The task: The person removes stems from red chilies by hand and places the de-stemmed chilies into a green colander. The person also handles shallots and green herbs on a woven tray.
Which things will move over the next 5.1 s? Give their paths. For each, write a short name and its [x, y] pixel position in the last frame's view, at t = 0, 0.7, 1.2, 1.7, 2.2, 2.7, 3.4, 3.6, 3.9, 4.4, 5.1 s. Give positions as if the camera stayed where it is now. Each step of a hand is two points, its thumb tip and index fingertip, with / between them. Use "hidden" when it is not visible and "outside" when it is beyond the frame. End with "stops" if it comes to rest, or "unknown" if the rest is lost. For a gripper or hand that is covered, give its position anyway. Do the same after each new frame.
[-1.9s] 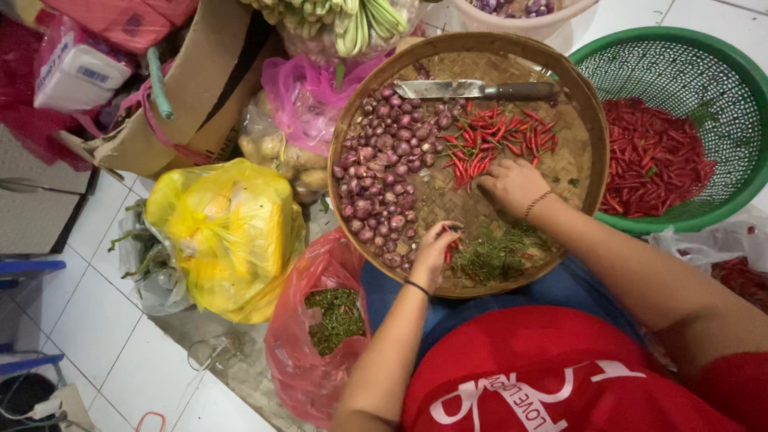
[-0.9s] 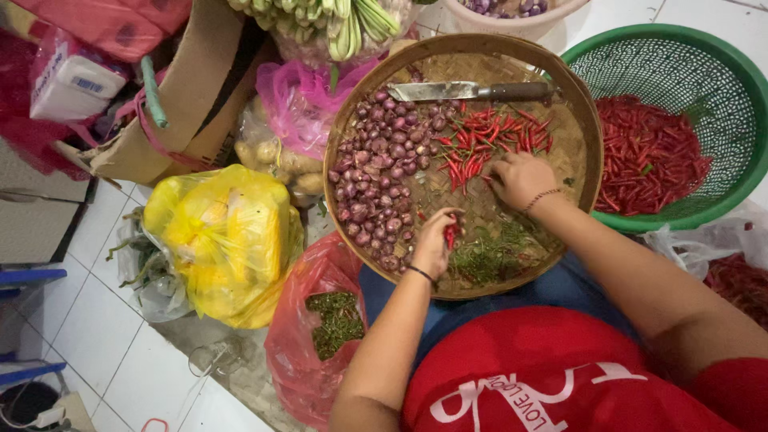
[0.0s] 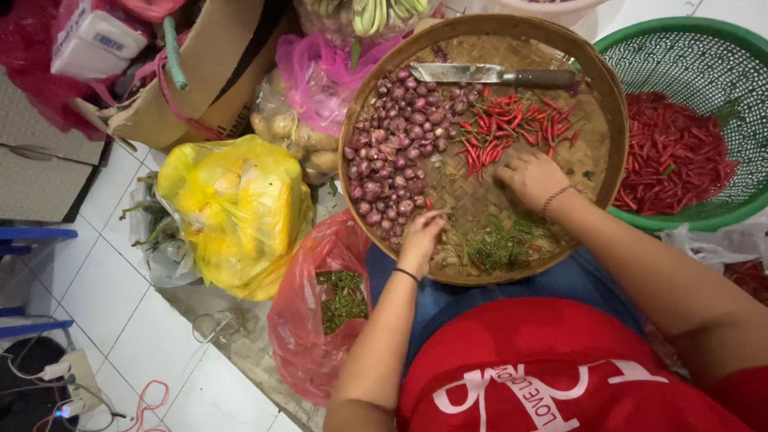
round woven bamboo tray: [482, 150] [482, 150] [482, 150] [482, 150] [481, 156] [489, 156] [501, 149] [498, 147] [488, 154] [482, 146] [482, 146]
left hand: [442, 220]/[444, 213] [506, 207]/[505, 200] [528, 208]/[522, 204] [531, 208]/[535, 202] [689, 122]/[647, 118] [373, 201]/[373, 194] [424, 235]/[425, 225] [422, 235]/[423, 224] [445, 220]/[441, 203] [530, 150]/[520, 110] [477, 216]/[471, 187]
right hand: [510, 182]/[500, 171] [520, 201]/[514, 195] [539, 203]/[542, 190] [537, 195]/[529, 199] [513, 230]/[508, 206] [511, 213]/[510, 203] [445, 214]/[444, 199] [451, 215]/[451, 209] [611, 143]/[618, 130] [549, 142]/[537, 109] [519, 155]/[510, 143]

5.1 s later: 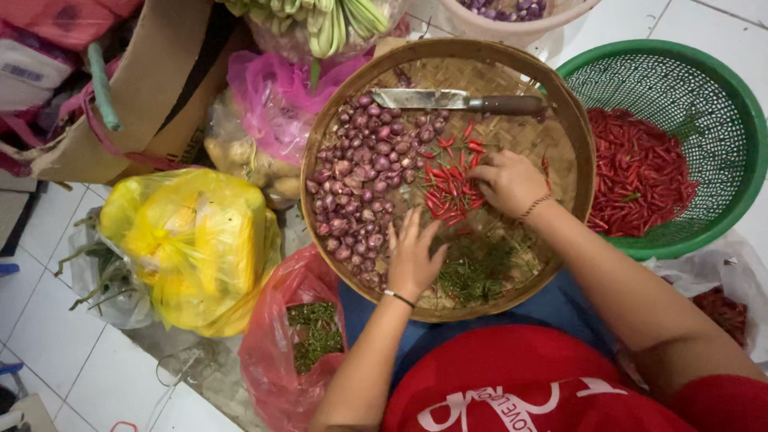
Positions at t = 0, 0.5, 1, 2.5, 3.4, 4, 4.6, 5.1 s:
left hand: [444, 248]/[437, 219] [437, 258]/[429, 236] [440, 257]/[434, 243] [440, 283]/[440, 278] [445, 269]/[448, 267] [439, 260]/[445, 258] [445, 261]/[448, 256] [470, 271]/[464, 259]
right hand: [482, 186]/[472, 175] [478, 178]/[481, 171] [462, 235]/[465, 225] [456, 265]/[453, 268] [454, 257]/[452, 261] [471, 200]/[455, 189] [477, 216]/[468, 199] [469, 256]/[470, 254]

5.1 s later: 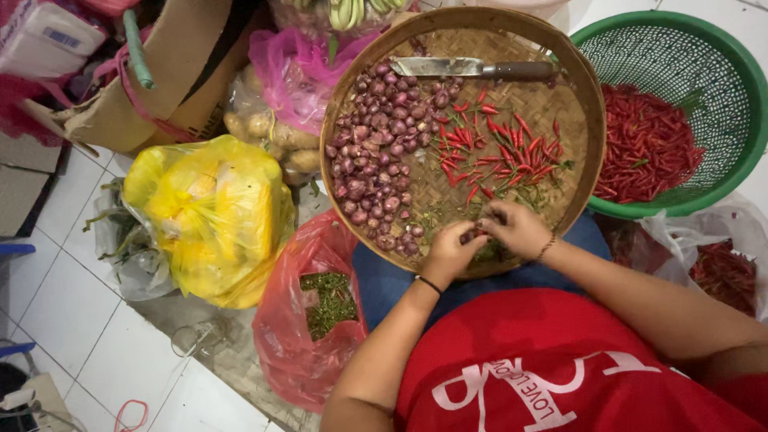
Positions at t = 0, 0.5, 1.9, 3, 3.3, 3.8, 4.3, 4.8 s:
handful of red chilies: [473, 234] [451, 247] [465, 232] [442, 235] [446, 237] [453, 234] [443, 233] [450, 235]
left hand: [486, 239]/[479, 227] [454, 232]/[463, 229] [481, 234]/[479, 229] [438, 218]/[448, 215] [450, 219]/[451, 212] [449, 217]/[458, 218] [438, 218]/[452, 203] [448, 219]/[460, 212]
right hand: [484, 224]/[485, 223] [484, 194]/[488, 175] [488, 222]/[487, 227] [482, 191]/[473, 182] [467, 222]/[474, 212] [482, 225]/[483, 211] [489, 216]/[490, 208] [479, 237]/[473, 229]

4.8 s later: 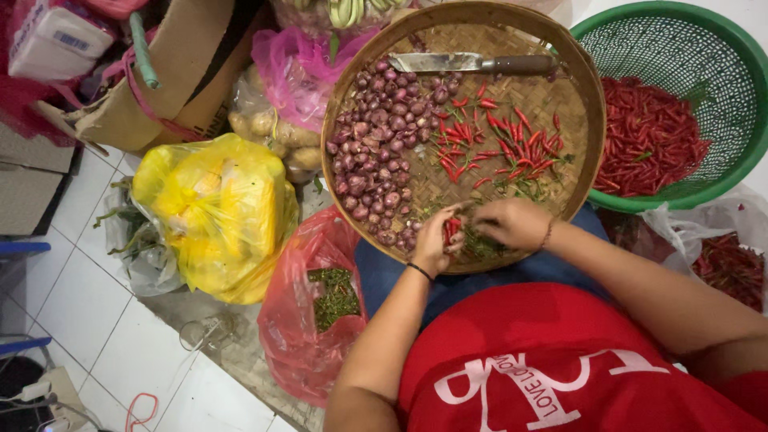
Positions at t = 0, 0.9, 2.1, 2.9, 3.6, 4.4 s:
handful of red chilies: [451, 229] [467, 228] hidden hidden hidden hidden
left hand: [449, 213]/[461, 206] [471, 217]/[476, 218] [419, 156]/[424, 147] [446, 217]/[461, 216] [439, 205]/[456, 205] [458, 209]/[464, 212]
right hand: [480, 230]/[474, 222] [478, 208]/[477, 211] [517, 205]/[513, 197] [473, 200]/[469, 193] [471, 206]/[470, 194] [477, 224]/[473, 218]

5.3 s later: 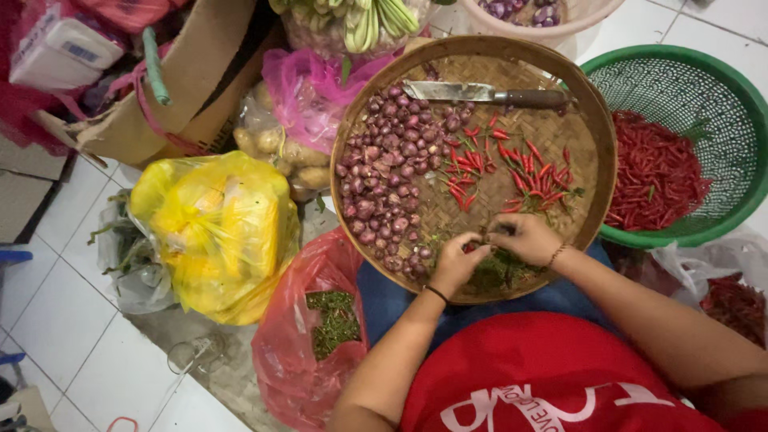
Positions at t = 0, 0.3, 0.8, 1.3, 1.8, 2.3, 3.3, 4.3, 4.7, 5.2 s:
handful of red chilies: [472, 247] [467, 244] [459, 238] [439, 258] [453, 250] [445, 261] [450, 267] [449, 272] [456, 252] [454, 264]
left hand: [489, 250]/[486, 243] [467, 252]/[472, 252] [461, 240]/[463, 233] [433, 242]/[438, 238] [471, 249]/[472, 239] [445, 247]/[450, 241] [450, 246]/[457, 240] [455, 254]/[459, 248] [473, 251]/[467, 243] [453, 251]/[463, 251]
right hand: [491, 239]/[490, 235] [483, 243]/[479, 242] [474, 237]/[480, 225] [470, 212]/[469, 196] [478, 240]/[478, 230] [499, 218]/[494, 206] [463, 199]/[465, 189] [451, 199]/[459, 186] [475, 240]/[473, 240] [489, 191]/[478, 176]

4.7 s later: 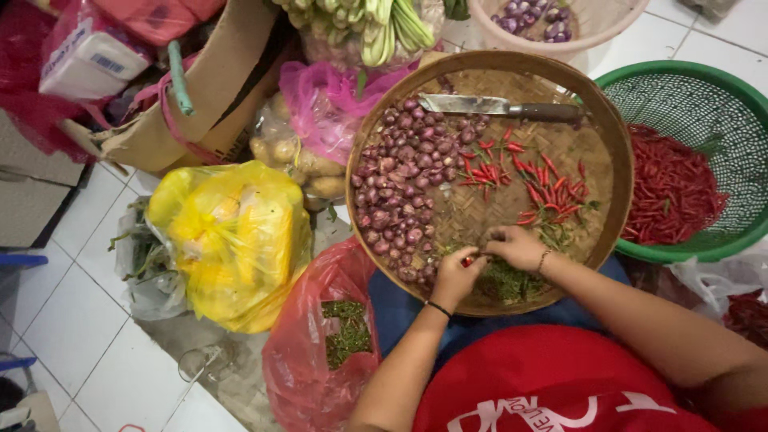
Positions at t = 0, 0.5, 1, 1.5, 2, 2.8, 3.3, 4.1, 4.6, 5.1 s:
handful of red chilies: [468, 260] [466, 273] [459, 257] [468, 266] [461, 270] [475, 268] [470, 269] [464, 251] [451, 251] [493, 267]
left hand: [485, 260]/[480, 252] [465, 259]/[475, 260] [478, 249]/[479, 240] [466, 245]/[470, 252] [455, 243]/[463, 256] [478, 251]/[479, 257] [474, 252]/[476, 255] [482, 249]/[482, 246] [469, 252]/[471, 244] [508, 270]/[502, 264]
right hand: [487, 249]/[485, 249] [503, 200]/[492, 185] [501, 213]/[500, 201] [487, 256]/[486, 251] [511, 196]/[525, 178] [508, 282]/[504, 277] [511, 181]/[507, 171] [518, 253]/[517, 241] [521, 222]/[517, 212] [509, 262]/[507, 258]

